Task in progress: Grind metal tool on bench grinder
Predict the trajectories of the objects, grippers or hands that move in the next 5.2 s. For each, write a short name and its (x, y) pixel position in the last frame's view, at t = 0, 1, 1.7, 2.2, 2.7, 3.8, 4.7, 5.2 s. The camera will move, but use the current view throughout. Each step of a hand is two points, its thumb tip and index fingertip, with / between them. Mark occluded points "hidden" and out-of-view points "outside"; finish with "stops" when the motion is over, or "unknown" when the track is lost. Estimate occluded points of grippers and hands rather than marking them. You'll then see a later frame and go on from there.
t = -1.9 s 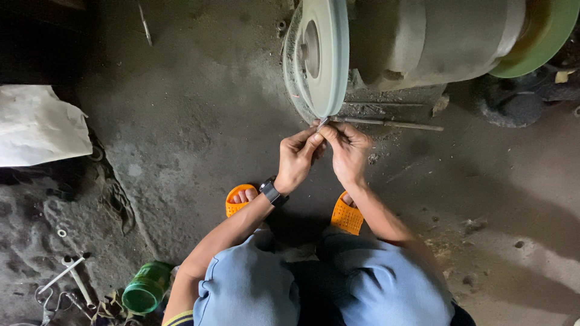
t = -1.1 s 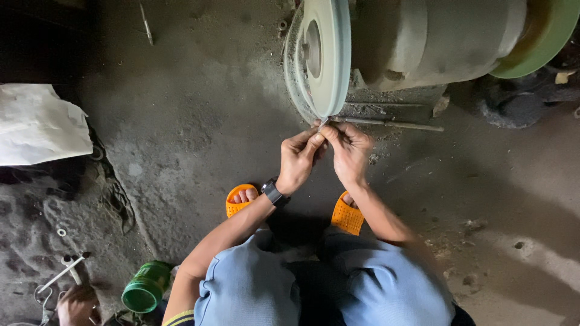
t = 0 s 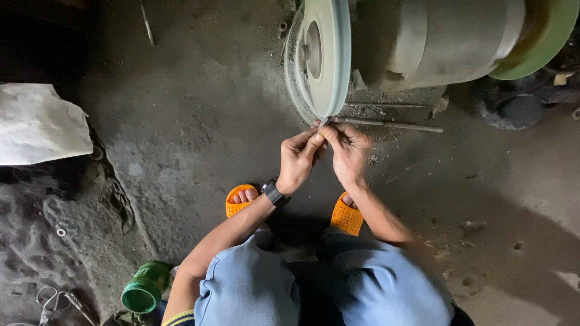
metal twist drill bit: (324, 123) (323, 122) (323, 122) (323, 123) (335, 148) hidden (358, 186) (347, 199)
left hand: (323, 133)/(329, 133) (322, 135)/(328, 132) (323, 134)/(329, 134) (322, 135)/(327, 130) (334, 154)/(333, 162) (314, 186)/(321, 182) (360, 201)/(364, 189) (348, 214)/(353, 202)
right hand: (320, 124)/(320, 133) (318, 122)/(318, 131) (318, 123)/(318, 132) (319, 123)/(318, 131) (340, 141)/(329, 146) outside (357, 210)/(350, 211) (350, 212)/(342, 193)

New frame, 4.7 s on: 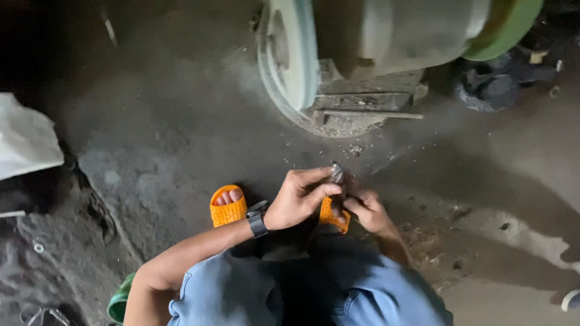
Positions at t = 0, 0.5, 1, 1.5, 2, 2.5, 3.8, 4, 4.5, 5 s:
metal twist drill bit: (337, 176) (323, 188) (324, 190) (307, 132) (300, 119) stops
left hand: (339, 189)/(342, 177) (325, 203)/(329, 191) (324, 201)/(330, 191) (305, 144)/(310, 134) (295, 137)/(303, 129) (296, 135)/(304, 130) (296, 134)/(303, 125) stops
right hand: (339, 200)/(332, 202) (325, 201)/(316, 183) (330, 201)/(323, 189) (298, 138)/(300, 135) (291, 124)/(296, 124) (293, 122)/(297, 125) (292, 122)/(298, 124) (295, 124)/(301, 127) (290, 121)/(296, 126) (290, 120)/(296, 125)

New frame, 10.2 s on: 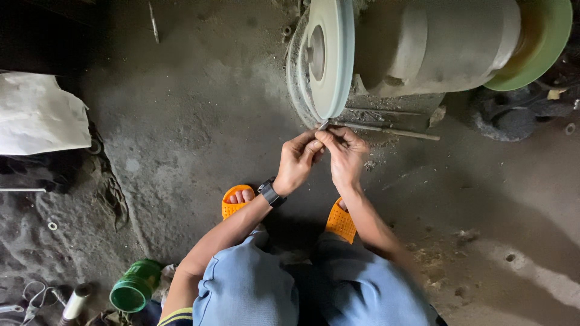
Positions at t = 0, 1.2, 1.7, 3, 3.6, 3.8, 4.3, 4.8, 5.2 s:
metal twist drill bit: (324, 126) (323, 125) (324, 129) hidden outside (395, 179) (354, 202) (369, 214) (371, 224)
left hand: (319, 140)/(327, 139) (319, 141)/(327, 138) (318, 144)/(325, 146) (316, 198)/(326, 192) (367, 212)/(368, 215) (369, 205)/(377, 177) (349, 217)/(364, 210) (360, 223)/(371, 204) (365, 230)/(378, 212)
right hand: (314, 130)/(320, 134) (313, 129)/(319, 132) (317, 133)/(320, 137) outside outside (429, 200)/(424, 197) (374, 219)/(361, 198) (353, 224)/(364, 208) (356, 235)/(366, 225)

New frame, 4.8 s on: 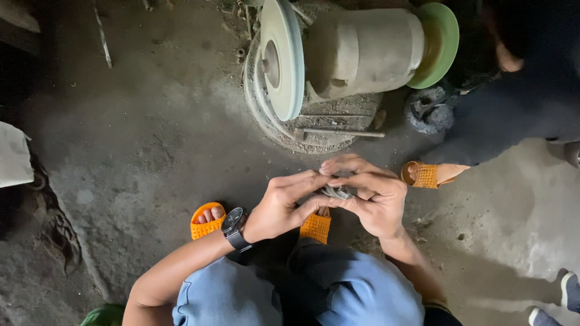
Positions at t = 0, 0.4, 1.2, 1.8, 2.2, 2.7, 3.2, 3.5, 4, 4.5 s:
metal twist drill bit: (336, 191) (339, 197) (337, 226) (331, 188) (332, 184) (319, 164) (289, 136) (287, 134) stops
left hand: (330, 201)/(336, 183) (335, 205)/(343, 187) (337, 218)/(341, 208) (341, 217)/(322, 198) (334, 207)/(317, 195) (327, 178)/(315, 167) (289, 147)/(287, 137) stops
right hand: (324, 202)/(331, 184) (328, 208)/(335, 197) (331, 235)/(328, 216) (328, 182)/(312, 183) (329, 178)/(308, 176) (311, 162)/(309, 156) (279, 139)/(280, 140) (279, 135)/(278, 139) stops

